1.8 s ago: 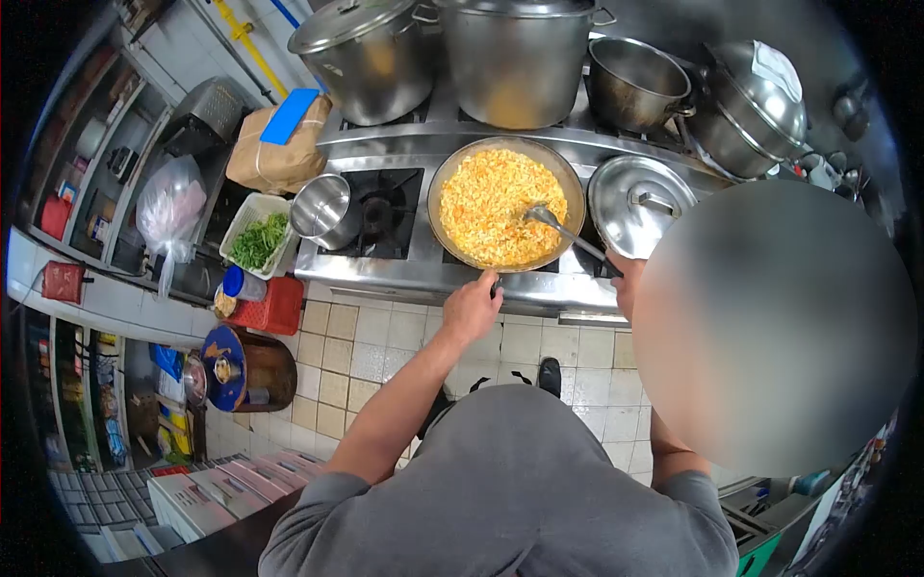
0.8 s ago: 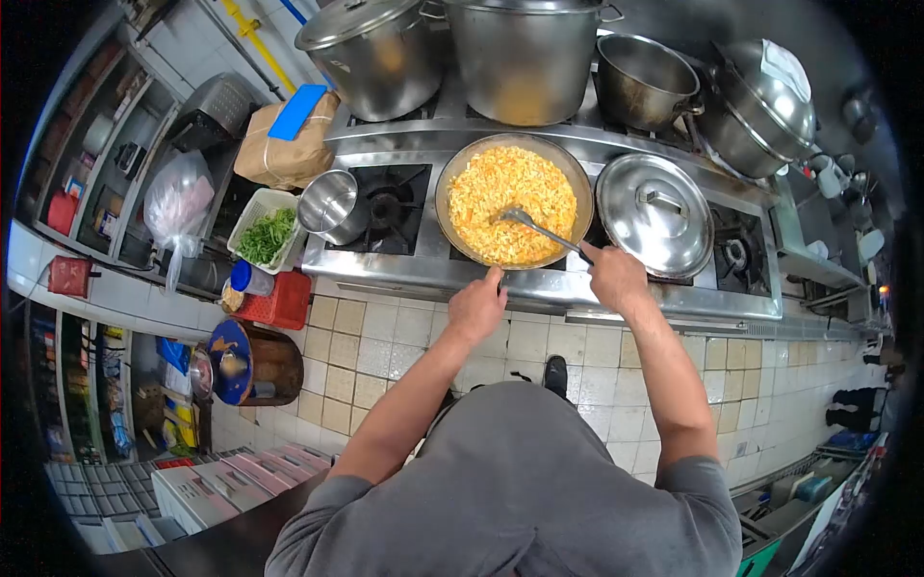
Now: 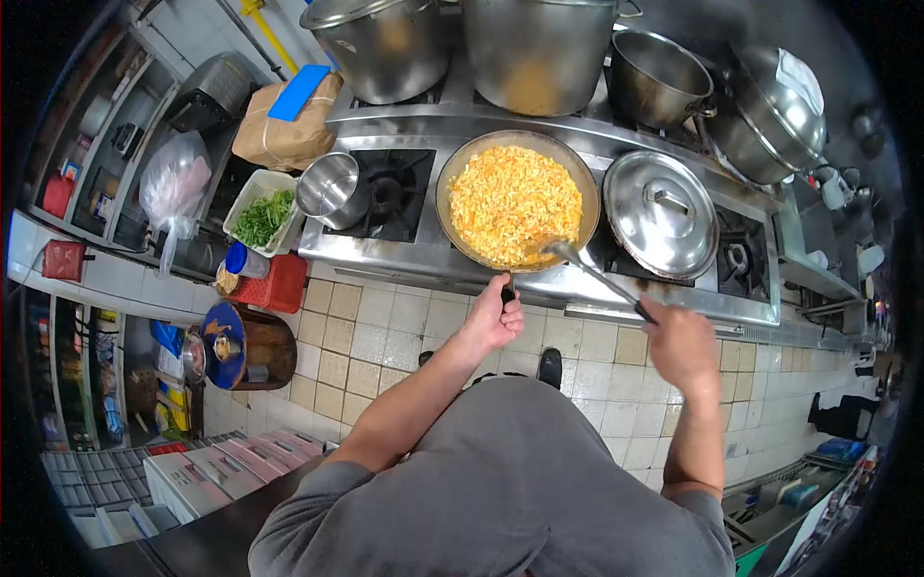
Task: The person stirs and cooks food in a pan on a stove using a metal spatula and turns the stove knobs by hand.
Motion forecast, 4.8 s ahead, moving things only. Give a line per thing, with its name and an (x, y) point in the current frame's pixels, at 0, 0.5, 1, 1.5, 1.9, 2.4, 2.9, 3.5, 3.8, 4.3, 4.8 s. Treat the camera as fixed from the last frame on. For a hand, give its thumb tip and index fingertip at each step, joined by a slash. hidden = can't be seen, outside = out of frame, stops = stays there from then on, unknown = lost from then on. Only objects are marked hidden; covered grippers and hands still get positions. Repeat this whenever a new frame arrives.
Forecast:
metal spatula with black handle: (595, 274) (558, 245) (536, 190) (547, 227) (597, 214) (559, 237) (586, 238) (543, 237) (573, 257) (572, 270) (566, 275)
left hand: (508, 274)/(514, 294) (503, 281)/(506, 303) (520, 297)/(506, 283) (518, 298)/(508, 282) (515, 294)/(503, 277) (518, 294)/(507, 279) (512, 299)/(503, 282) stops
right hand: (652, 328)/(645, 299) (603, 297)/(598, 271) (565, 244)/(568, 230) (580, 286)/(574, 261) (624, 270)/(630, 246) (574, 290)/(567, 293) (605, 309)/(616, 281) (575, 296)/(571, 269) (609, 314)/(611, 288) (615, 326)/(620, 300) (604, 334)/(609, 307)

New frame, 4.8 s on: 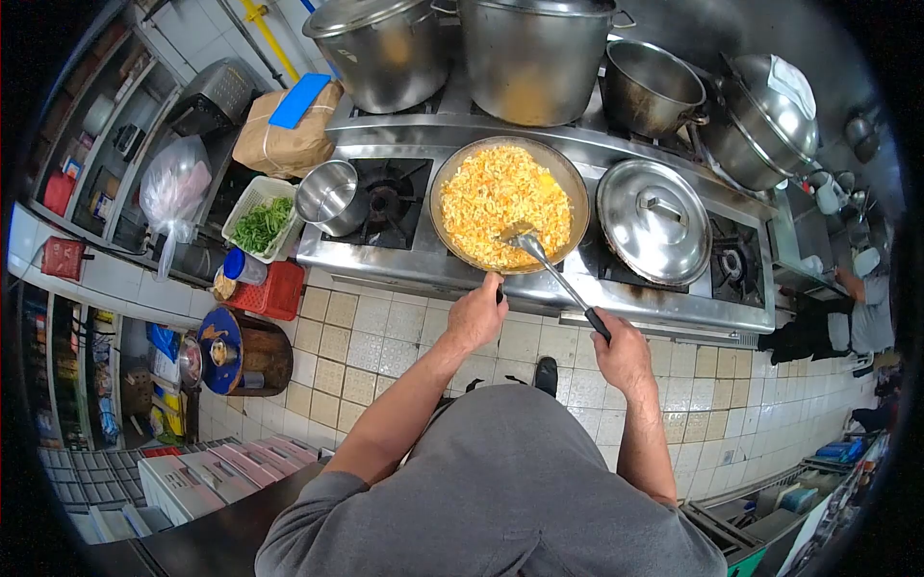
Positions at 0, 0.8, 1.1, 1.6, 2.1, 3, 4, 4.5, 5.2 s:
metal spatula with black handle: (559, 280) (557, 280) (556, 281) (559, 284) (530, 304) (576, 241) (587, 249) (590, 228) (598, 212)
right hand: (597, 337)/(601, 311) (592, 341)/(597, 313) (591, 342)/(598, 314) (592, 349)/(593, 318) (533, 379)/(550, 347) (595, 305)/(602, 285) (647, 294)/(640, 264) (639, 280)/(634, 251) (608, 242)/(609, 223)

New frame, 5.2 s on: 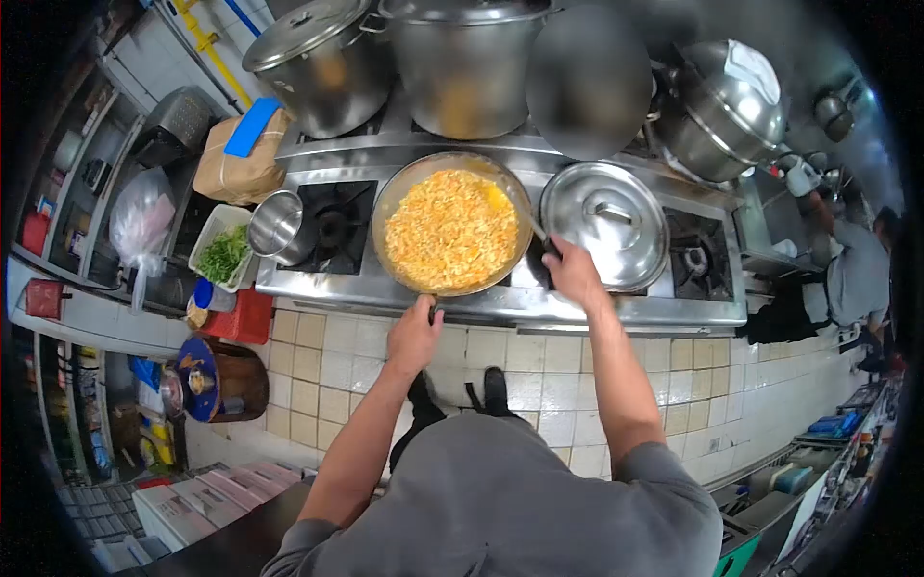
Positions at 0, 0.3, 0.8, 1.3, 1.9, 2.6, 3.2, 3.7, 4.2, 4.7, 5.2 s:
metal spatula with black handle: (534, 226) (492, 237) (531, 232) (508, 234) (523, 233) (508, 238) (485, 247) (517, 269) (540, 257) (555, 246) (507, 229)
large frying pan of scrambled eggs: (452, 225) (450, 223) (447, 225) (444, 226) (445, 226) (425, 232) (438, 227) (443, 225) stops
right hand: (547, 258)/(548, 237) (524, 282)/(517, 276) (548, 261)/(551, 257) (545, 270)/(539, 258) (541, 247)/(540, 243) (564, 302)/(557, 279) (527, 293)/(522, 268) (571, 298)/(562, 274) (605, 294)/(599, 271) (616, 281)/(603, 267) (572, 271)/(560, 247)

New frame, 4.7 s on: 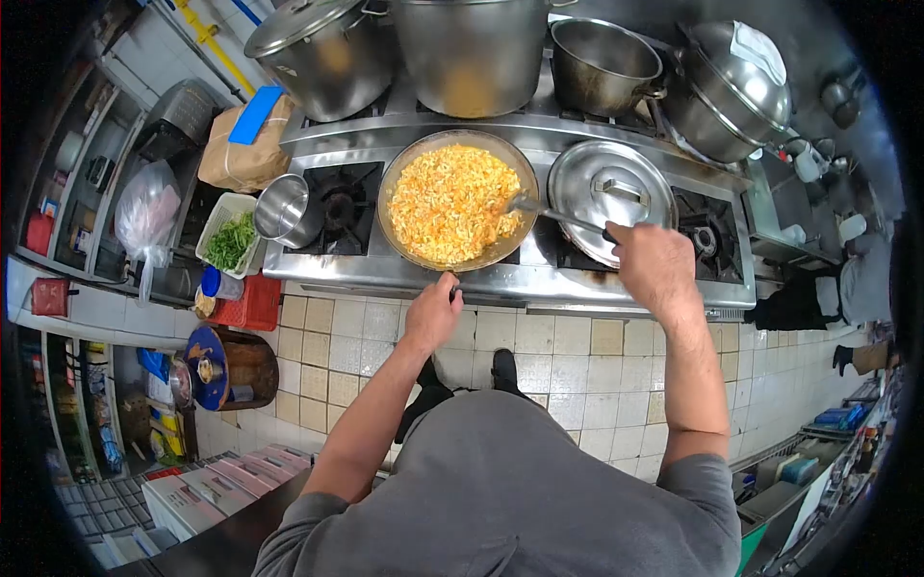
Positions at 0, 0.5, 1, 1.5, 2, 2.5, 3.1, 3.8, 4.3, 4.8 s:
metal spatula with black handle: (563, 218) (515, 201) (517, 233) (497, 217) (462, 263) (494, 218) (487, 223) (440, 217) (479, 242) (494, 224)
right hand: (625, 253)/(613, 239) (581, 243)/(568, 219) (567, 273)/(556, 248) (559, 275)/(560, 254) (526, 291)/(513, 270) (565, 263)/(557, 239) (547, 259)/(538, 236) (491, 256)/(484, 238) (540, 286)/(531, 260) (568, 259)/(549, 234)

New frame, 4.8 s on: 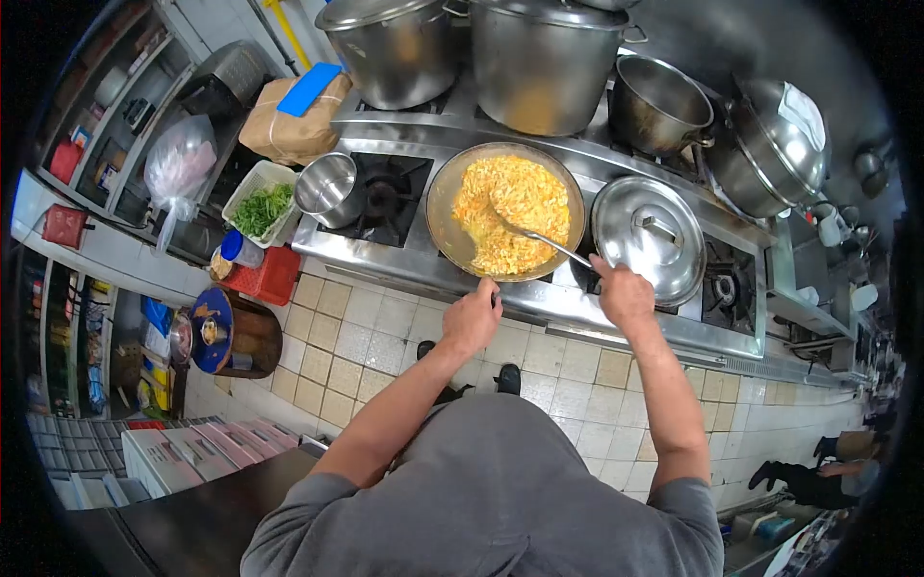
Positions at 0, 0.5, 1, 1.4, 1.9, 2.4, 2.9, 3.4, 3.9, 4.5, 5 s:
metal spatula with black handle: (543, 239) (535, 255) (546, 245) (560, 220) (551, 239) (550, 185) (561, 250) (554, 209) (551, 198) (581, 210) (554, 194)
right hand: (607, 285)/(593, 258) (598, 307)/(588, 281) (626, 255)/(602, 241) (635, 242)/(618, 224) (625, 219)/(602, 214) (638, 182)/(610, 167) (626, 232)/(615, 228) (619, 168)/(609, 172) (630, 182)/(620, 171) (613, 254)/(617, 230) (589, 217)/(586, 214)

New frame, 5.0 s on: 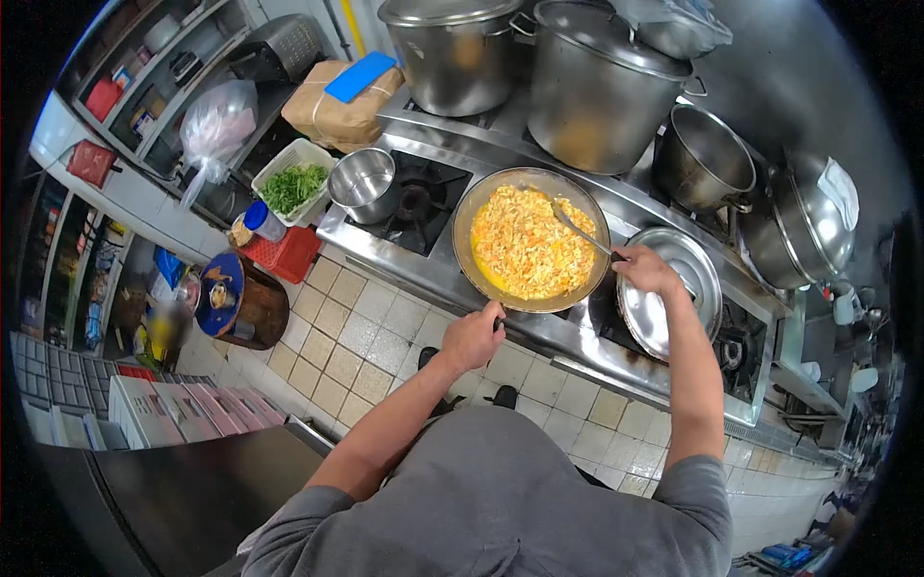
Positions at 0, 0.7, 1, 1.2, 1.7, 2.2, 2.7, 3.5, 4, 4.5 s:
metal spatula with black handle: (586, 237) (597, 269) (593, 267) (575, 272) (587, 303) (561, 275) (571, 310) (557, 280) (599, 266) (579, 279)
right hand: (617, 266)/(614, 262) (612, 304)/(608, 299) (609, 322)/(607, 308) (593, 340)/(601, 314) (587, 341)/(592, 341) (558, 332)/(560, 334) (558, 364)/(578, 349) (553, 336)/(563, 308) (601, 317)/(614, 296) (595, 300)/(590, 299)

